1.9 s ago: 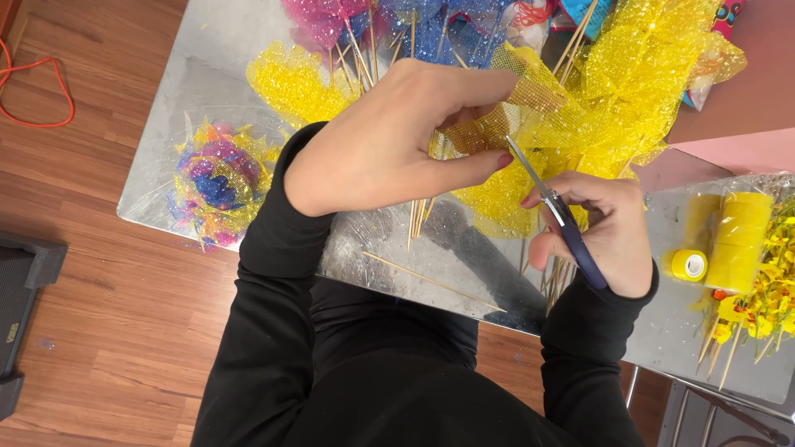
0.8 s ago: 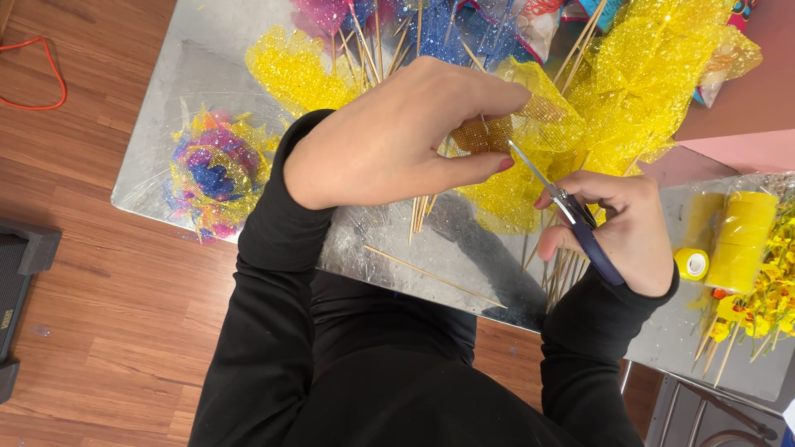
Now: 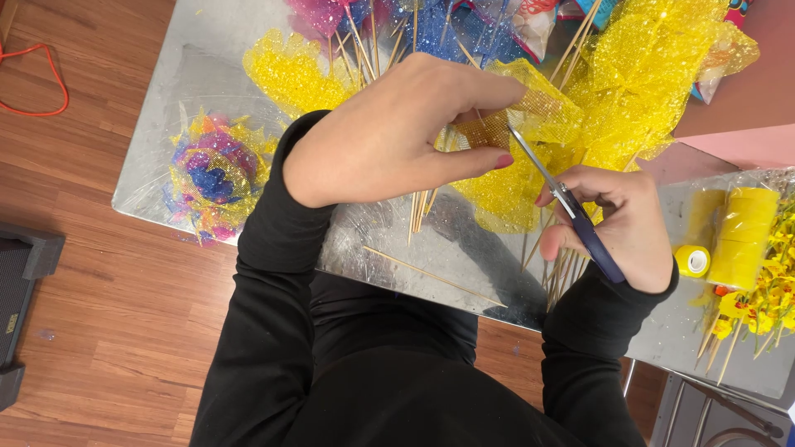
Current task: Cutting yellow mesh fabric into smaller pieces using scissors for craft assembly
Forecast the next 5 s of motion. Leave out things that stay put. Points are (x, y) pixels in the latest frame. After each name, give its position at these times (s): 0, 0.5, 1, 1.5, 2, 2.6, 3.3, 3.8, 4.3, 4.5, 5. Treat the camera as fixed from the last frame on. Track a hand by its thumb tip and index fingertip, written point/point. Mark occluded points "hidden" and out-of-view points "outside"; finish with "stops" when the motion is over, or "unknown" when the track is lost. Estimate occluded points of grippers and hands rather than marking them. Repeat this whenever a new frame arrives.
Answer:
navy-handled scissors: (568, 202) (579, 197) (630, 197) (617, 211) (595, 224) (580, 214) (588, 204) stops
yellow glitter mesh piece: (524, 107) (535, 89) (611, 69) (578, 60) (573, 42) (528, 76) (529, 52) (524, 77) (522, 85) stops
left hand: (512, 155)/(485, 136) (557, 113)/(552, 121) (592, 118)/(631, 49) (576, 122)/(580, 81) (559, 101)/(575, 49) (600, 109)/(616, 40) (586, 89)/(592, 6) (582, 111)/(583, 36) (581, 119)/(579, 53) (580, 124)/(582, 59) (586, 128)/(589, 70)
right hand: (527, 238)/(546, 212) (555, 257)/(555, 198) (601, 253)/(593, 190) (594, 288)/(591, 200) (587, 291)/(561, 214) (558, 277)/(548, 203) (564, 248)/(554, 194) (585, 247)/(553, 194) (573, 247)/(551, 198) (572, 246)/(551, 201) (563, 242)/(552, 202)

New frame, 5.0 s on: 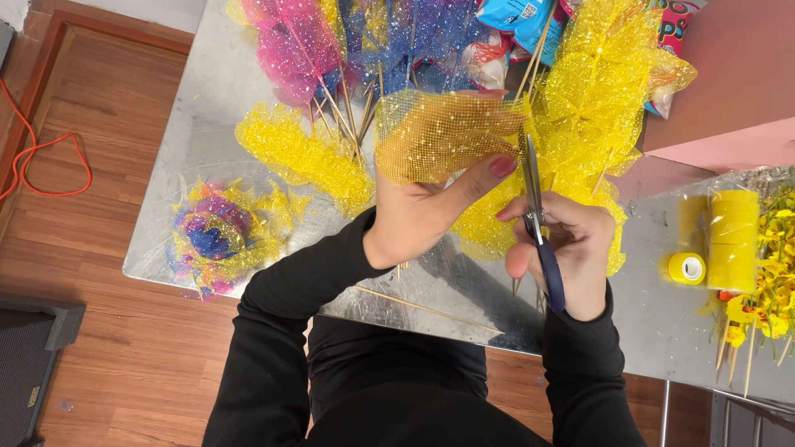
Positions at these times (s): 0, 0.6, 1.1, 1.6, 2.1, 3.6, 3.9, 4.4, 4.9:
navy-handled scissors: (538, 225) (546, 223) (539, 226) (534, 228) (522, 235) (524, 233) (541, 224) (529, 224) (526, 226)
yellow glitter mesh piece: (447, 134) (442, 102) (431, 92) (409, 97) (399, 110) (413, 117) (455, 111) (452, 110) (452, 122)
left hand: (505, 161)/(497, 115) (490, 145)/(495, 107) (480, 137)/(491, 111) (467, 136)/(478, 125) (452, 147)/(450, 149) (441, 140)/(422, 155) (465, 159)/(433, 154) (461, 144)/(415, 151) (455, 158)/(400, 156)
right hand: (511, 262)/(506, 227) (499, 249)/(516, 227) (492, 254)/(512, 230) (488, 259)/(507, 234) (509, 286)/(499, 238) (508, 270)/(505, 239) (516, 259)/(514, 228) (517, 283)/(504, 227) (503, 280)/(502, 228)

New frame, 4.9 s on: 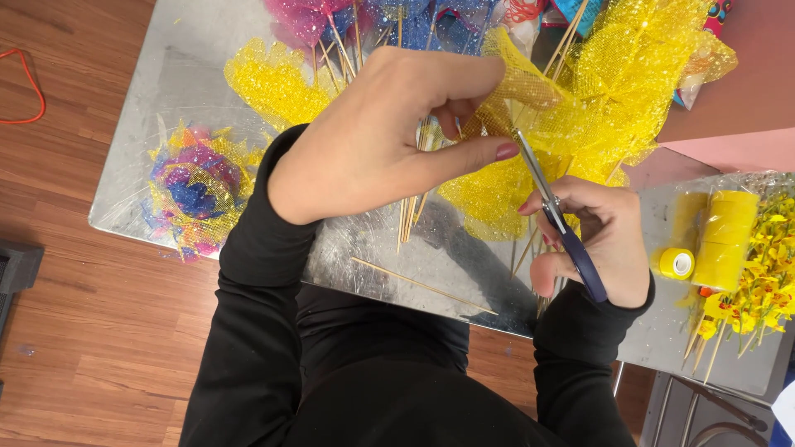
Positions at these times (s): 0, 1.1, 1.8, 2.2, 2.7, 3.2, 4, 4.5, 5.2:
navy-handled scissors: (558, 217) (547, 219) (546, 219) (586, 215) (611, 214) (608, 259) (565, 215) (568, 213) (559, 208)
yellow glitter mesh piece: (524, 93) (505, 109) (503, 124) (525, 87) (546, 52) (548, 59) (523, 60) (527, 48) (515, 69)
left hand: (519, 138)/(451, 129) (511, 123)/(497, 141) (510, 129)/(481, 147) (523, 75)/(513, 83) (559, 130)/(591, 50) (560, 127)/(578, 104) (563, 131)/(582, 69) (545, 105)/(574, 72) (551, 120)/(568, 66)
right hand: (527, 273)/(528, 216) (509, 242)/(524, 229) (519, 245)/(523, 228) (540, 254)/(556, 216) (571, 268)/(578, 214) (590, 320)/(570, 239) (515, 277)/(540, 209) (534, 264)/(540, 204) (497, 261)/(539, 190)

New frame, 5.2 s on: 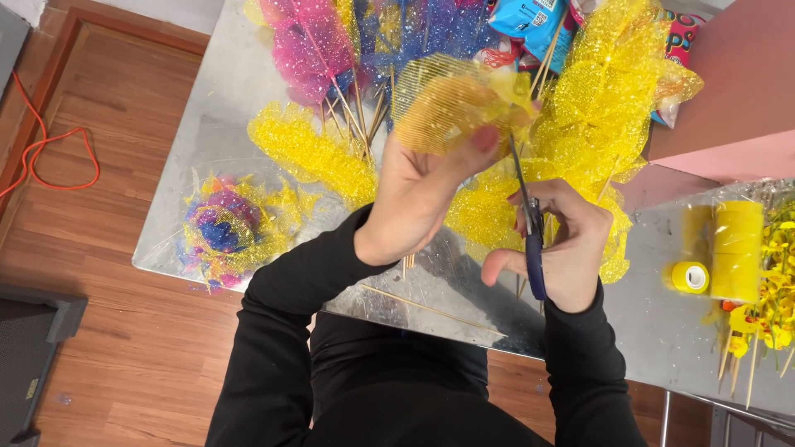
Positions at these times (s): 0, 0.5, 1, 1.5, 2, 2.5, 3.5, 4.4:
yellow glitter mesh piece: (457, 106) (470, 120) (472, 127) (474, 127) (471, 130) (474, 117) (472, 109) (471, 96)
left hand: (491, 141)/(497, 100) (512, 158)/(514, 122) (514, 164)/(513, 148) (516, 167)/(515, 152) (520, 170)/(520, 152) (515, 159)/(512, 134) (508, 163)/(508, 134) (494, 149)/(499, 121)
right hand: (481, 270)/(514, 206) (509, 259)/(516, 212) (516, 257)/(517, 217) (519, 259)/(516, 221) (519, 259)/(521, 224) (511, 257)/(520, 221) (507, 258)/(521, 221) (498, 252)/(517, 228)

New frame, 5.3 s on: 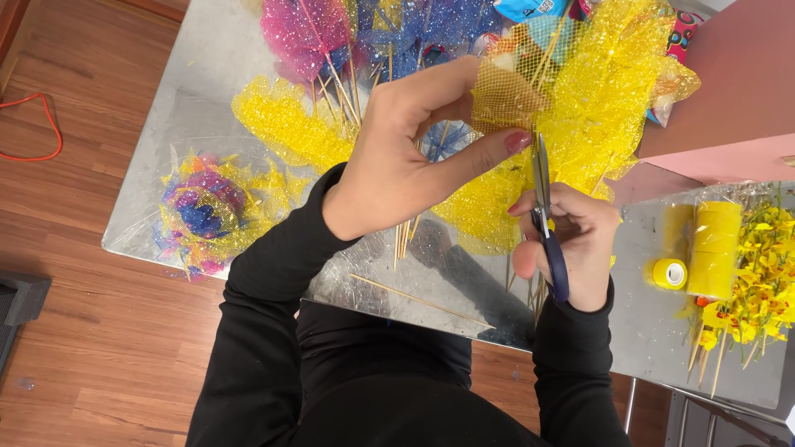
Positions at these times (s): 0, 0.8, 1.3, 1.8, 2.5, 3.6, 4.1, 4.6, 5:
navy-handled scissors: (545, 222) (529, 226) (515, 226) (516, 223) (514, 225) (550, 215) (556, 215) (562, 214) (555, 219)
yellow glitter mesh piece: (518, 77) (489, 92) (458, 113) (448, 126) (446, 135) (517, 42) (525, 69) (518, 106) (509, 121)
left hand: (523, 133)/(521, 116) (495, 118)/(448, 144) (473, 122)/(403, 137) (471, 134)/(413, 152) (468, 140)/(412, 160) (513, 111)/(501, 43) (529, 132)/(526, 99) (544, 153)/(543, 99) (541, 148)/(526, 105)
right hand: (522, 264)/(517, 217) (494, 258)/(508, 230) (480, 258)/(497, 233) (497, 270)/(499, 227) (479, 256)/(498, 237) (502, 265)/(531, 214) (507, 261)/(535, 212) (538, 260)/(540, 211) (518, 276)/(544, 212)

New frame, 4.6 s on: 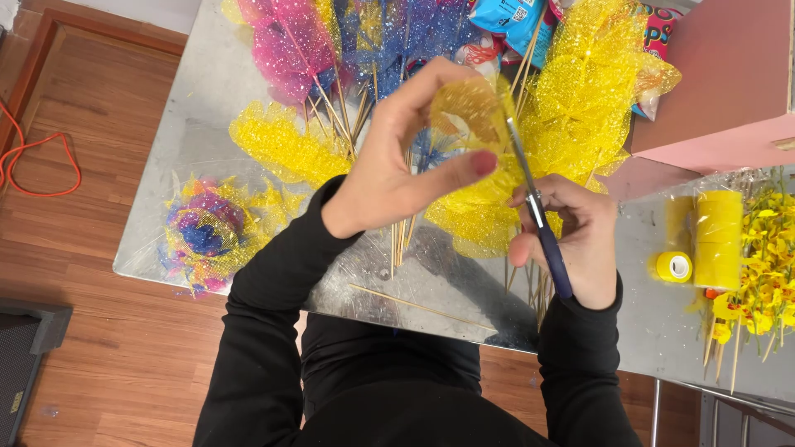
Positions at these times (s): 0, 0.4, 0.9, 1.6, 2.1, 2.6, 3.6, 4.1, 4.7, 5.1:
yellow glitter mesh piece: (470, 112) (465, 126) (458, 130) (457, 133) (454, 133) (447, 119) (435, 114) (441, 121) (452, 121) (451, 119)
left hand: (497, 153)/(493, 103) (498, 150)/(478, 110) (495, 150)/(466, 112) (494, 154)/(467, 110) (491, 155)/(464, 107) (481, 142)/(454, 89) (463, 122)/(458, 110) (469, 127)/(466, 122) (473, 133)/(467, 122) (475, 132)/(461, 121)
right hand: (514, 257)/(518, 210) (501, 275)/(524, 211) (510, 260)/(514, 221) (500, 252)/(520, 224) (500, 258)/(524, 233) (496, 254)/(507, 218) (484, 255)/(500, 224) (498, 268)/(503, 221) (490, 261)/(505, 222) (498, 257)/(505, 222)

